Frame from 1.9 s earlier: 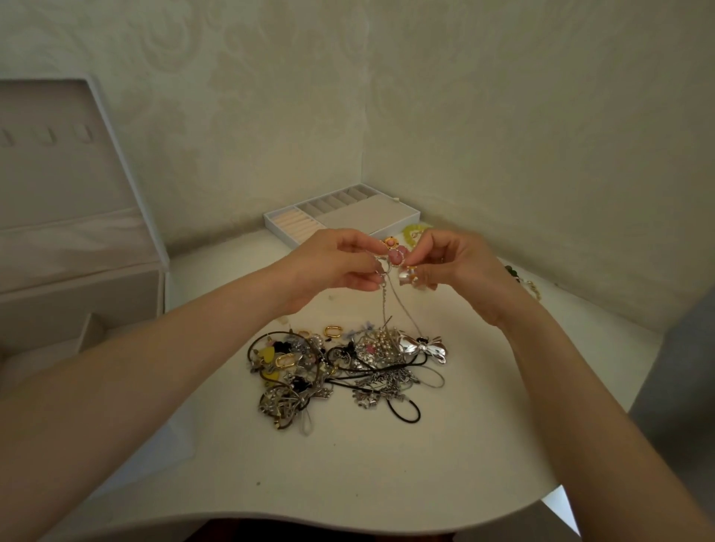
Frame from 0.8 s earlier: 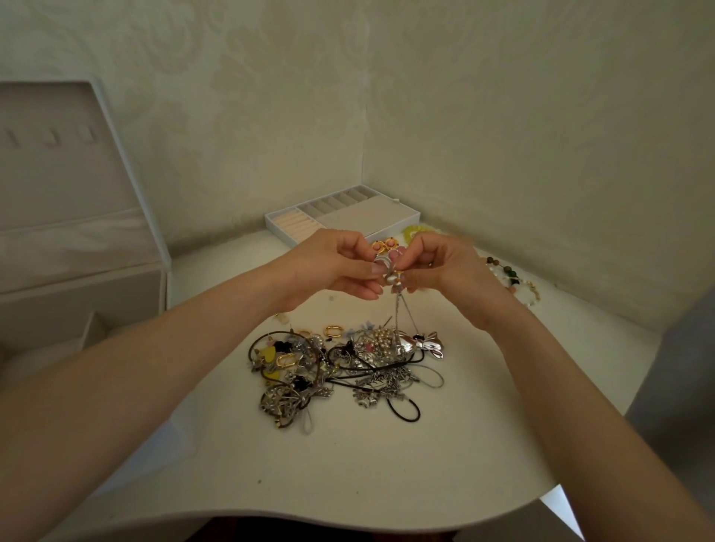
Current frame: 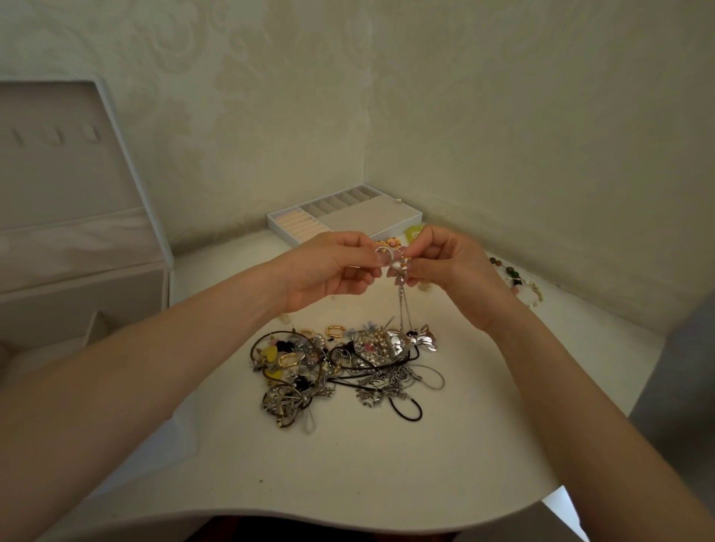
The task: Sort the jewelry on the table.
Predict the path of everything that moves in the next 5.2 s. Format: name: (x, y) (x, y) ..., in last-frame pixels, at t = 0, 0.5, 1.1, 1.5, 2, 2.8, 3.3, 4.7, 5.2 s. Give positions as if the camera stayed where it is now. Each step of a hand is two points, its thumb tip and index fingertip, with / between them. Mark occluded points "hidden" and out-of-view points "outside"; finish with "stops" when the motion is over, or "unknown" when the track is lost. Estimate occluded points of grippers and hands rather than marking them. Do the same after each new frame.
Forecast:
silver band ring: (384, 255) (390, 256) (396, 262) (397, 257) (392, 253) (387, 276) (372, 267) (569, 310) (567, 311)
pearl ring: (399, 266) (403, 269) (396, 281) (402, 275) (409, 272) (397, 294) (410, 268) (566, 299) (566, 300)
left hand: (389, 264)/(383, 259) (389, 259)/(385, 261) (399, 267)/(395, 271) (398, 253)/(390, 263) (395, 250)/(386, 262) (396, 266)/(386, 283) (378, 265)/(371, 265) (547, 311)/(555, 306) (451, 293)/(451, 295)
right hand: (398, 273)/(405, 262) (403, 278)/(410, 266) (395, 286)/(400, 275) (401, 283)/(408, 271) (405, 278)/(413, 269) (387, 303)/(397, 292) (413, 271)/(420, 265) (576, 298)/(568, 296) (554, 305)/(542, 294)

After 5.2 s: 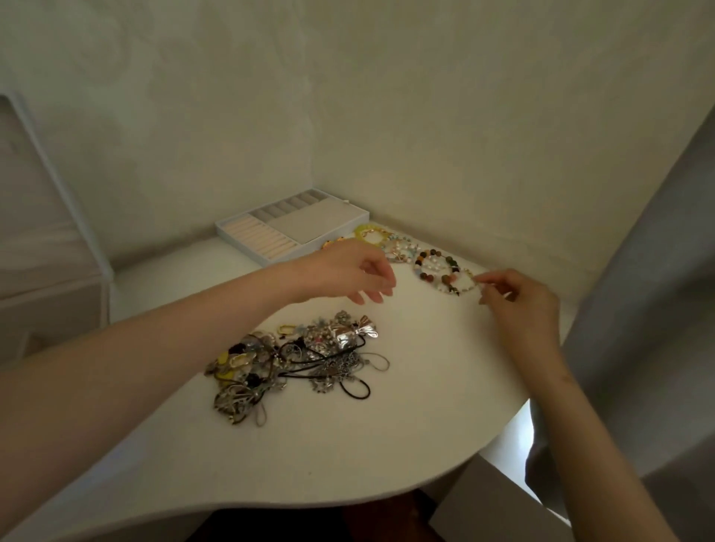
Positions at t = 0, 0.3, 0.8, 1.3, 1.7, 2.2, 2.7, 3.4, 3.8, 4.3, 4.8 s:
blue gem ring: hidden hidden hidden hidden (362, 305) (485, 306) (489, 298) stops
silver chain necklace with bow pendant: (356, 332) (356, 332) (362, 331) (359, 342) (356, 353) stops
left hand: (392, 284)/(393, 285) (332, 313)/(335, 303) (283, 338)/(276, 325) (299, 351)/(313, 335) (306, 342)/(312, 340) (380, 297)/(385, 300) (360, 292)/(365, 293) (311, 343)/(320, 319) (295, 336)/(304, 324) (272, 314)/(279, 311) (264, 341)/(266, 332)
right hand: (485, 287)/(472, 278) (380, 324)/(369, 308) (366, 343)/(344, 319) (326, 343)/(331, 343) (363, 302)/(371, 309) (493, 310)/(502, 323) (509, 292)/(512, 303) (340, 330)/(337, 322) (320, 339)/(331, 330) (326, 347)/(329, 343) (276, 342)/(262, 332)

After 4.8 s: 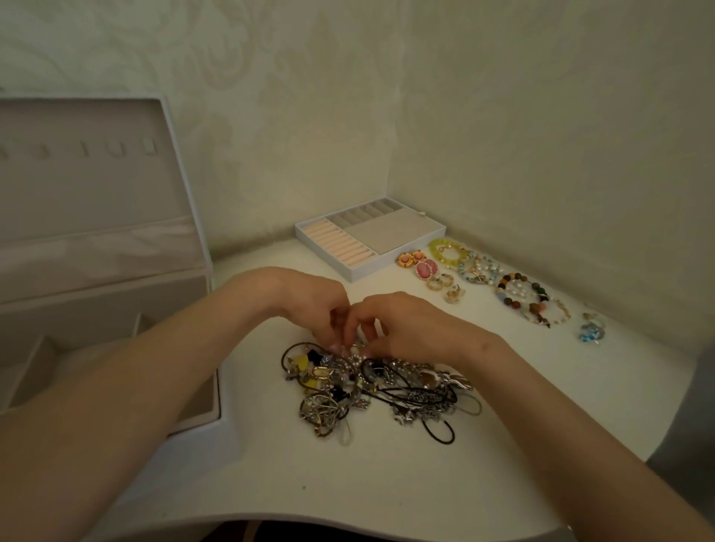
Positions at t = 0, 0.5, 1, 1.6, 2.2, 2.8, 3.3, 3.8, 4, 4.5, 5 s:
gold rectangular hoop earring: (363, 342) (361, 339) (379, 309) (382, 334) (393, 343) (391, 358) (395, 347) (376, 352) (377, 351) (384, 324) (472, 317)
gold rectangular hoop earring: (322, 372) (322, 372) (322, 372) (322, 372) (322, 372) (322, 372) (322, 372) (326, 368) (327, 366) (363, 312) (407, 309)
gold heart earring: hidden (349, 355) (340, 328) (340, 331) (328, 326) (328, 330) stops
tangled bunch of necklaces and cords: (371, 386) (371, 387) (371, 387) (371, 387) (370, 386) (372, 392) (373, 390) (373, 394) (373, 394) (399, 393) (399, 393)
left hand: (343, 349)/(343, 341) (344, 347)/(343, 342) (341, 328)/(338, 319) (344, 327)/(353, 325) (334, 325)/(339, 320) (354, 379)/(354, 349) (308, 363)/(319, 337) (333, 379)/(334, 353) (331, 377)/(330, 357) (365, 321)/(362, 315) (460, 322)/(453, 315)
right hand: (355, 353)/(343, 341) (357, 348)/(363, 339) (374, 316)/(372, 310) (370, 352)/(355, 334) (383, 357)/(368, 348) (370, 389)/(360, 372) (367, 374)/(360, 359) (348, 375)/(336, 367) (350, 372)/(342, 363) (369, 345)/(373, 321) (468, 316)/(463, 309)

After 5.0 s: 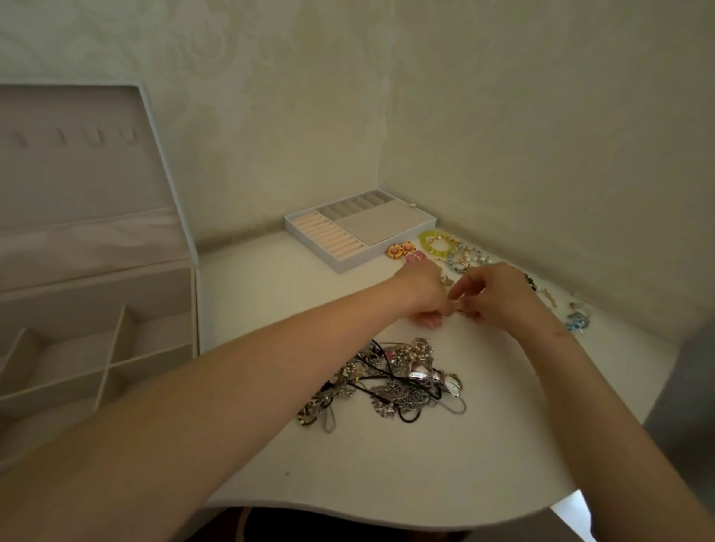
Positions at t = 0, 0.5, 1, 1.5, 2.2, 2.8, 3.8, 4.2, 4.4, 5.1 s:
gold rectangular hoop earring: (459, 307) (460, 300) (468, 293) (464, 294) (465, 294) hidden (469, 293) stops
gold rectangular hoop earring: (391, 300) (430, 297) (465, 295) stops
gold heart earring: (315, 324) (315, 324) (315, 324) (315, 324) (315, 324) (335, 313) (341, 293) (348, 303) (343, 289) (352, 301)
pearl bow earring: (333, 330) (333, 330) (333, 330) (333, 330) (333, 330) (337, 320) (354, 288) stops
tangled bunch of necklaces and cords: (374, 382) (374, 382) (374, 382) (374, 382) (374, 382) (374, 382) (352, 375) stops
left hand: (447, 313)/(441, 306) (453, 311)/(443, 305) (459, 291)/(450, 278) (407, 279)/(398, 274) (308, 314)/(310, 302) (340, 314)/(338, 308) (344, 286)/(354, 284) (343, 296)/(352, 299) (342, 289)/(346, 289) (356, 311)/(354, 307)
right hand: (456, 306)/(450, 300) (455, 299)/(459, 295) (476, 286)/(474, 290) (474, 290)/(473, 290) (466, 286)/(466, 291) (418, 290)/(417, 291) (357, 291)/(367, 292) stops

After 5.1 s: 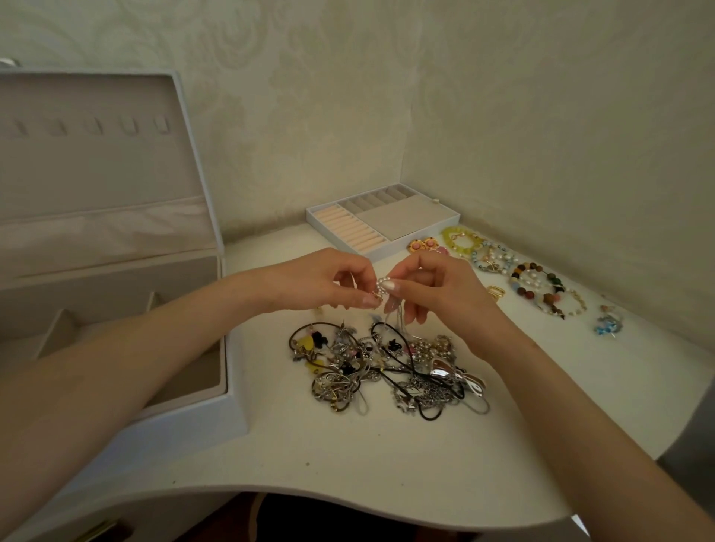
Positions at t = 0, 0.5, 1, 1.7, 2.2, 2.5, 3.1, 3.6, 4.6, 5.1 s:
gold heart earring: (374, 295) (367, 282) hidden hidden hidden hidden hidden hidden hidden hidden
pearl bow earring: (383, 285) (388, 281) (378, 269) (369, 274) (366, 286) (368, 285) (372, 284) (369, 287) (377, 292) (367, 273)
left hand: (378, 305)/(377, 300) (372, 289)/(379, 290) (377, 277)/(355, 272) (375, 290)/(381, 283) (374, 302)/(381, 299) (371, 303)/(382, 298) (376, 300)/(388, 293) (375, 305)/(384, 296) (376, 303)/(387, 287) (374, 289)/(380, 281)
right hand: (383, 285)/(389, 283) (393, 293)/(385, 273) (392, 300)/(389, 272) (393, 283)/(395, 260) (390, 291)/(392, 265) (388, 288)/(393, 264) (390, 281)/(400, 260) (394, 283)/(400, 260) (388, 283)/(402, 266) (389, 287)/(393, 279)

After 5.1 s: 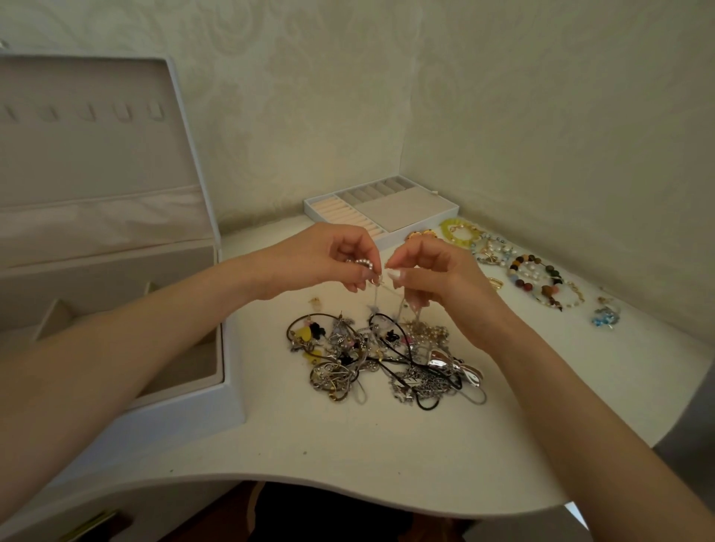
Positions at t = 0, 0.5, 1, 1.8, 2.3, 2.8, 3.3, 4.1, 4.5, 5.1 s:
pearl bow earring: (365, 264) (365, 265) (373, 269) (379, 278) (376, 281) (373, 280) (370, 268) (377, 270) (384, 267) (382, 267)
left hand: (372, 280)/(378, 272) (373, 281)/(380, 273) (379, 281)/(384, 272) (375, 280)/(376, 273) (376, 278)/(377, 278) (376, 276)/(373, 276) (370, 264)/(369, 262) (370, 291)/(383, 268) (376, 258)/(377, 264) (378, 253)/(374, 263)
right hand: (388, 278)/(391, 270) (384, 285)/(389, 285) (392, 286)/(388, 286) (384, 271)/(387, 269) (382, 276)/(383, 272) (383, 276)/(389, 272) (378, 283)/(383, 286) (385, 276)/(396, 270) (390, 274)/(390, 261) (388, 275)/(384, 262)

